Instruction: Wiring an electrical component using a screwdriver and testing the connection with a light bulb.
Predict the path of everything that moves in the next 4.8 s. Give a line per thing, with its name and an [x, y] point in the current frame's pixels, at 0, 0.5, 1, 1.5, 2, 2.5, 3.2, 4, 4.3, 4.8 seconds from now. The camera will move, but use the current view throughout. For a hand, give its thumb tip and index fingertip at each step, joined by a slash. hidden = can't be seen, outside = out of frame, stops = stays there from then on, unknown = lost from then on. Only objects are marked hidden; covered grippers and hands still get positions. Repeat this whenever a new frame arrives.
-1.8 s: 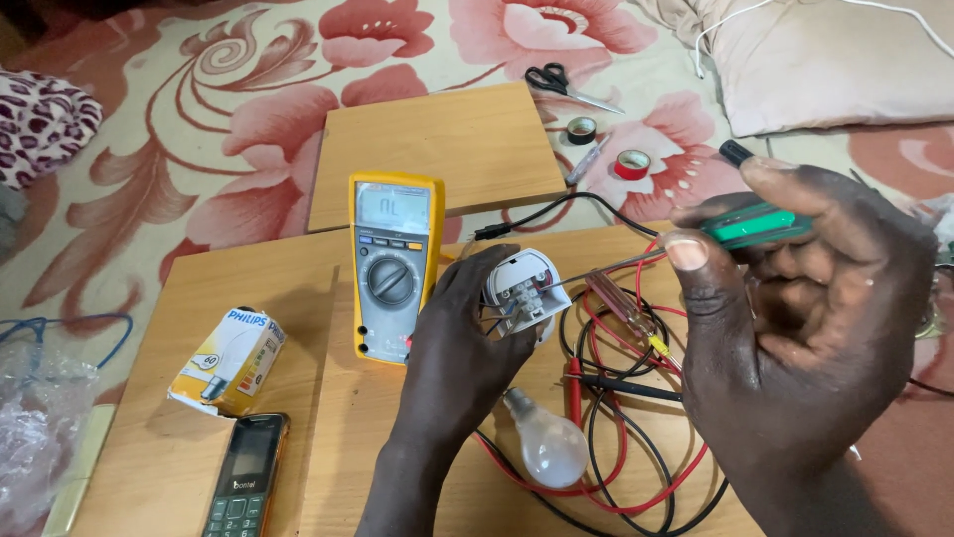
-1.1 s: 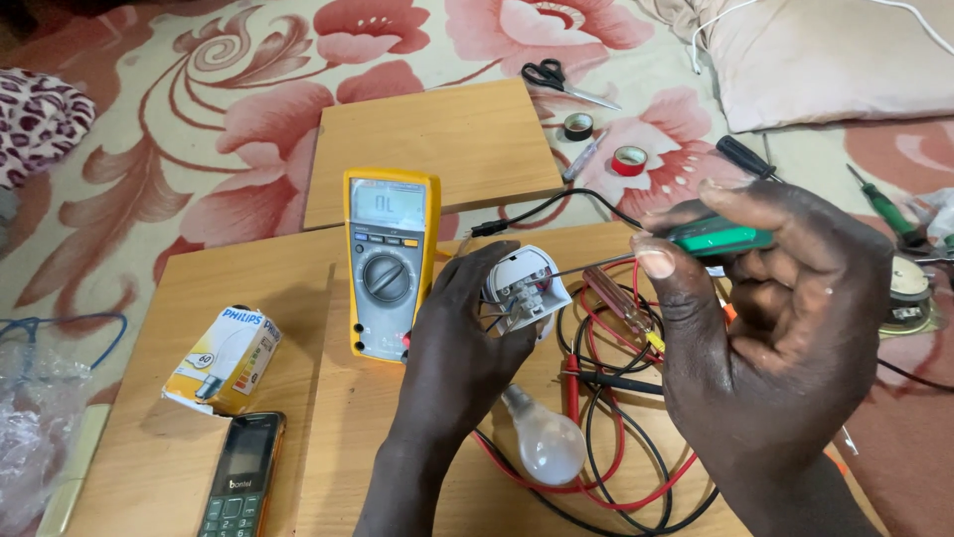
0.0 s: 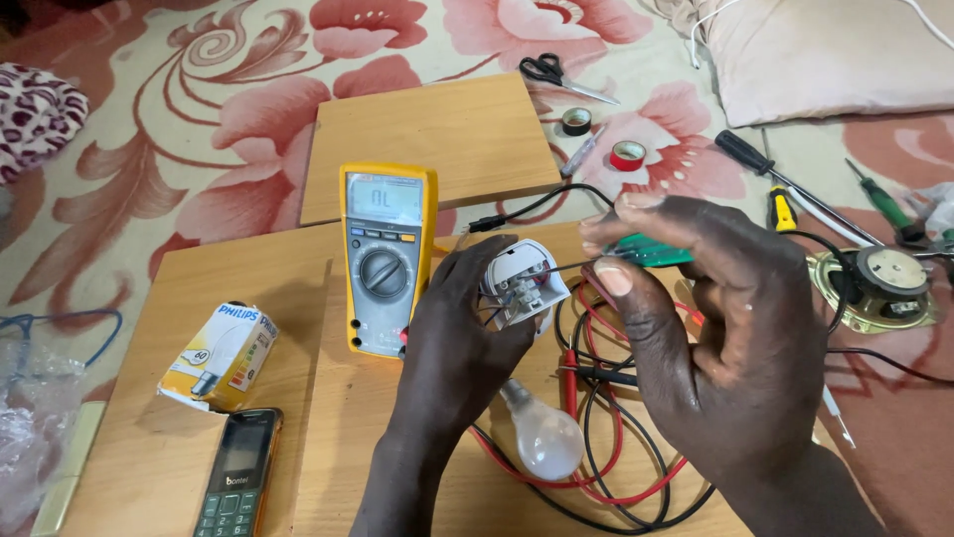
green-handled screwdriver: [629, 251] [618, 251] [618, 246] [623, 241] [628, 239] [639, 238] [739, 205] [583, 317] stops
white sensor housing with terminal block: [526, 282] [531, 283] [529, 283] [527, 282] [529, 283] [530, 282] [534, 284] [546, 297] stops
left hand: [533, 318]/[514, 241] [534, 316]/[520, 243] [532, 320]/[522, 244] [535, 318]/[518, 242] [534, 320]/[520, 242] [535, 319]/[519, 241] [542, 322]/[517, 244] [534, 307]/[506, 274] [523, 302]/[509, 309] [517, 295]/[505, 312]
right hand: [613, 261]/[643, 209] [596, 255]/[637, 206] [621, 260]/[611, 173] [652, 252]/[637, 155] [651, 247]/[644, 152] [663, 247]/[647, 160] [681, 227]/[725, 134] [543, 339]/[542, 248] stops

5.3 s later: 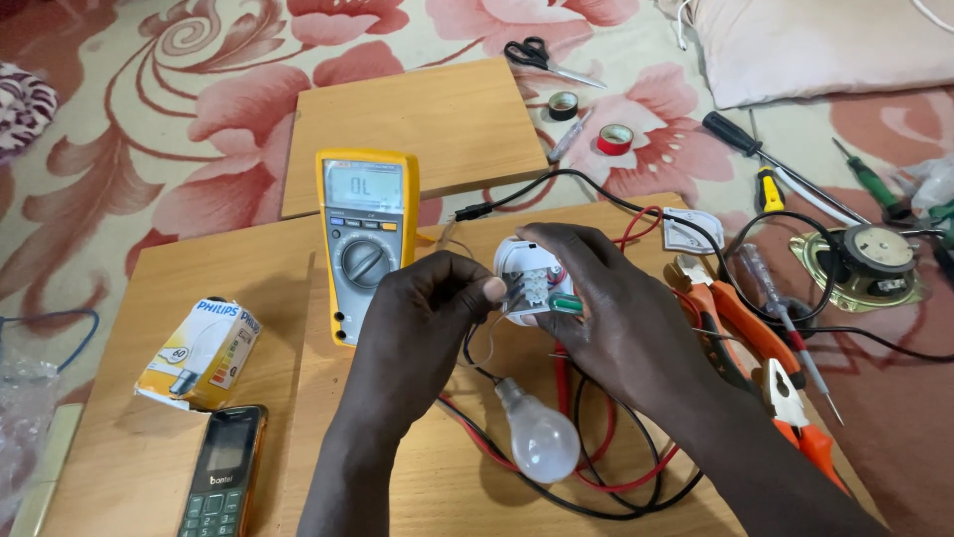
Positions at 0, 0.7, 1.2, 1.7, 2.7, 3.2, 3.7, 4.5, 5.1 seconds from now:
green-handled screwdriver: [568, 304] [578, 303] [574, 306] [573, 300] [572, 296] [580, 294] [815, 179] [702, 213] [657, 237]
white sensor housing with terminal block: [534, 279] [541, 271] [529, 271] [525, 268] [528, 265] [525, 259] [516, 262] stops
light bulb with attached wires: [541, 437] [538, 432] [526, 420] [527, 423] [529, 430] stops
left hand: [502, 282]/[493, 302] [503, 277]/[489, 294] [490, 262]/[483, 278] [486, 262]/[480, 278] [505, 269]/[514, 277] [513, 273]/[525, 266] [492, 269]/[492, 262] [487, 272]/[486, 268] [490, 273]/[489, 270]
right hand: [536, 319]/[525, 234] [530, 314]/[540, 220] [536, 314]/[525, 255] [534, 306]/[534, 218] [548, 310]/[533, 257] [542, 298]/[524, 260] [769, 165]/[750, 162] [668, 187]/[721, 154] [624, 217]/[677, 192]

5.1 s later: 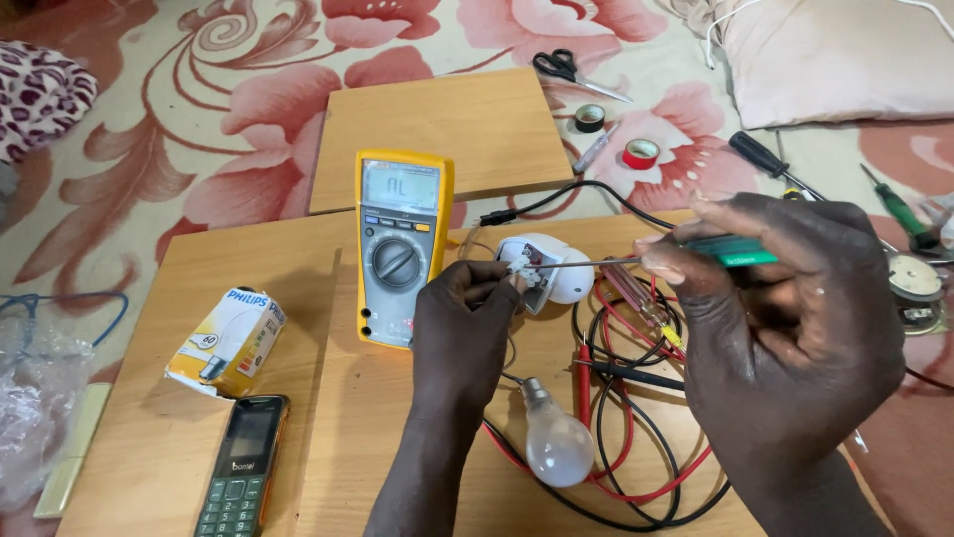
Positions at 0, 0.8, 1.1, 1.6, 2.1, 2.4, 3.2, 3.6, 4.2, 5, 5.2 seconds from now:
green-handled screwdriver: [701, 252] [661, 247] [674, 250] [666, 252] [687, 259] [655, 274] [598, 298] [705, 203] [784, 193] [742, 212] [733, 229]
left hand: [521, 278]/[518, 276] [516, 280]/[512, 278] [518, 282]/[517, 279] [522, 284]/[518, 279] [513, 277]/[521, 262] [531, 284]/[545, 274] [544, 282]/[544, 268] [533, 285]/[522, 267] [538, 283]/[520, 274] [530, 287]/[521, 280] [529, 288]/[523, 282]
right hand: [667, 231]/[724, 209] [646, 256]/[672, 176] [647, 244]/[690, 184] [633, 257]/[676, 187] [641, 257]/[639, 215] [557, 309]/[548, 256] [565, 302]/[551, 248] [681, 215]/[686, 146] [758, 177]/[829, 106] [775, 198]/[815, 137] [772, 189]/[806, 149]

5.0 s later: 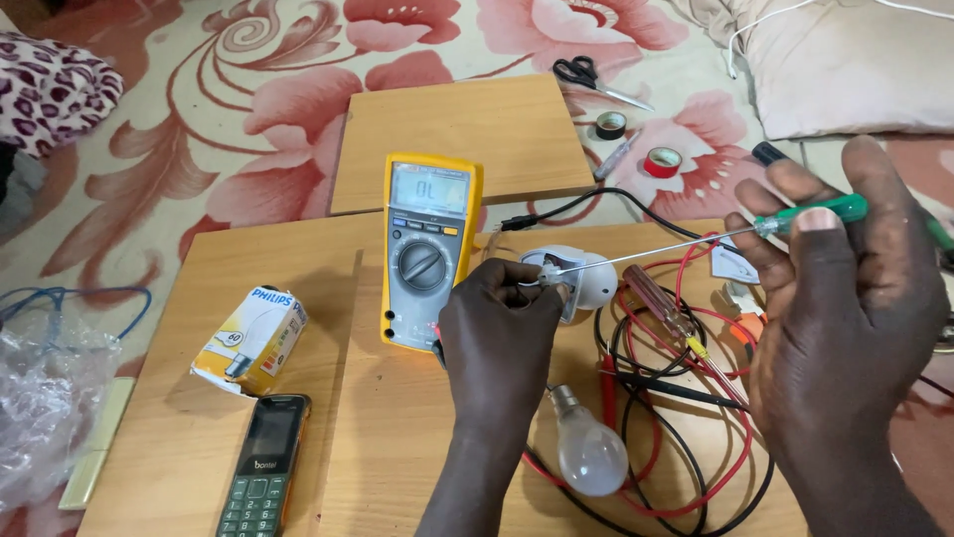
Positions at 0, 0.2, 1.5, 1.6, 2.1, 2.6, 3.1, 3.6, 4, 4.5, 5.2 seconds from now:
green-handled screwdriver: [778, 222] [768, 240] [769, 241] [771, 249] [771, 248] [773, 249] [773, 249] [800, 243] [848, 236] [811, 243] [744, 267]
right hand: [815, 210]/[856, 148] [812, 200]/[846, 161] [798, 221]/[839, 181] [801, 217]/[834, 183] [809, 232]/[837, 184] [812, 240]/[849, 190] [810, 238]/[854, 185] [777, 229]/[830, 188] [822, 222]/[915, 170] [787, 233]/[882, 165] [697, 257]/[763, 204]

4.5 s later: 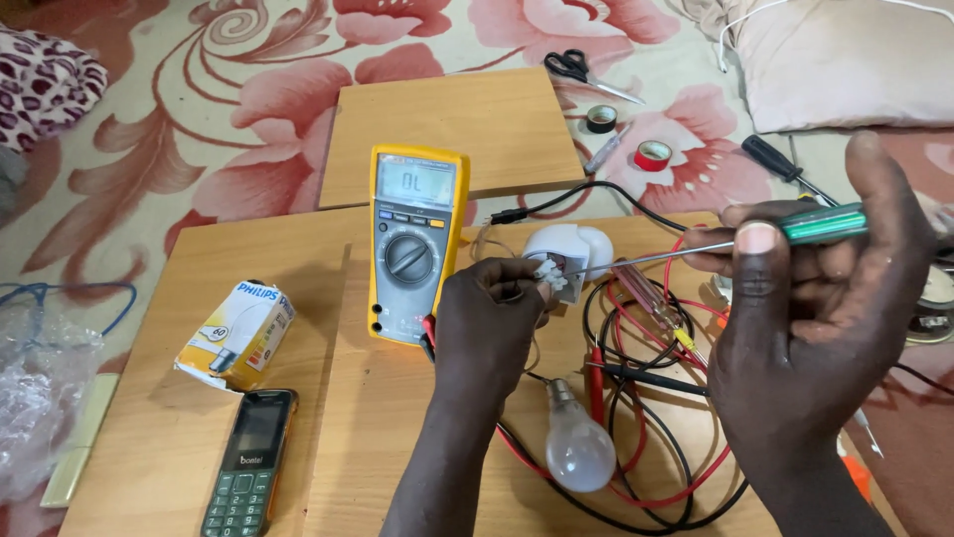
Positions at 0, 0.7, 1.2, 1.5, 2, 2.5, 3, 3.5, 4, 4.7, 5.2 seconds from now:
green-handled screwdriver: [793, 231] [728, 256] [735, 241] [733, 252] [733, 257] [686, 263] [676, 264] [675, 256] [683, 247] [700, 235] [712, 227]
left hand: [545, 289]/[543, 273] [535, 270]/[543, 286] [536, 270]/[540, 282] [532, 272]/[537, 279] [528, 274]/[530, 277] [522, 267]/[527, 276] [521, 266]/[529, 272] [523, 267]/[530, 271] [525, 268]/[535, 275] [531, 270]/[534, 279] [533, 267]/[532, 276]
right hand: [769, 221]/[863, 152] [681, 246]/[746, 192] [712, 230]/[765, 165] [702, 235]/[729, 197] [697, 239]/[725, 185] [652, 264]/[697, 203] [650, 264]/[690, 196] [666, 266]/[689, 185] [674, 258]/[705, 178] [711, 229]/[752, 158] [720, 223]/[767, 148]

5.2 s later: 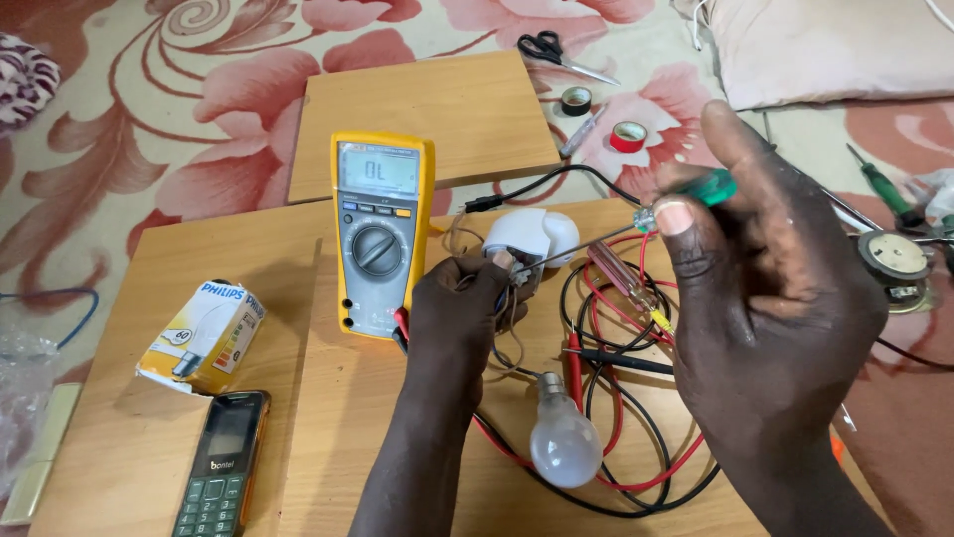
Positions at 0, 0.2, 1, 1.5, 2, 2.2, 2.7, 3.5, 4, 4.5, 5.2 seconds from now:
green-handled screwdriver: [674, 204] [676, 194] [702, 192] [698, 192] [770, 176] [789, 177] [678, 228] [581, 272] stops
white sensor housing with terminal block: [529, 242] [531, 242] [541, 236] [543, 236] [546, 235] [546, 238] [552, 236] stops
light bulb with attached wires: [563, 440] [563, 440] [560, 434] [557, 430] [557, 418] [555, 418] [556, 415] [548, 417] [548, 415] [532, 428] [548, 433]
left hand: [504, 254]/[504, 263] [506, 256]/[507, 266] [516, 278]/[522, 255] [514, 297]/[523, 255] [521, 279]/[526, 245] [523, 280]/[528, 248] [531, 279]/[540, 255] [491, 298]/[522, 262] [528, 264]/[530, 232] [533, 274]/[530, 291] [508, 287]/[530, 277]
right hand: [682, 199]/[726, 119] [672, 206]/[716, 121] [682, 189]/[730, 141] [682, 199]/[713, 138] [756, 178]/[812, 115] [746, 189]/[759, 125] [566, 284]/[539, 240] [559, 281]/[550, 249] stops

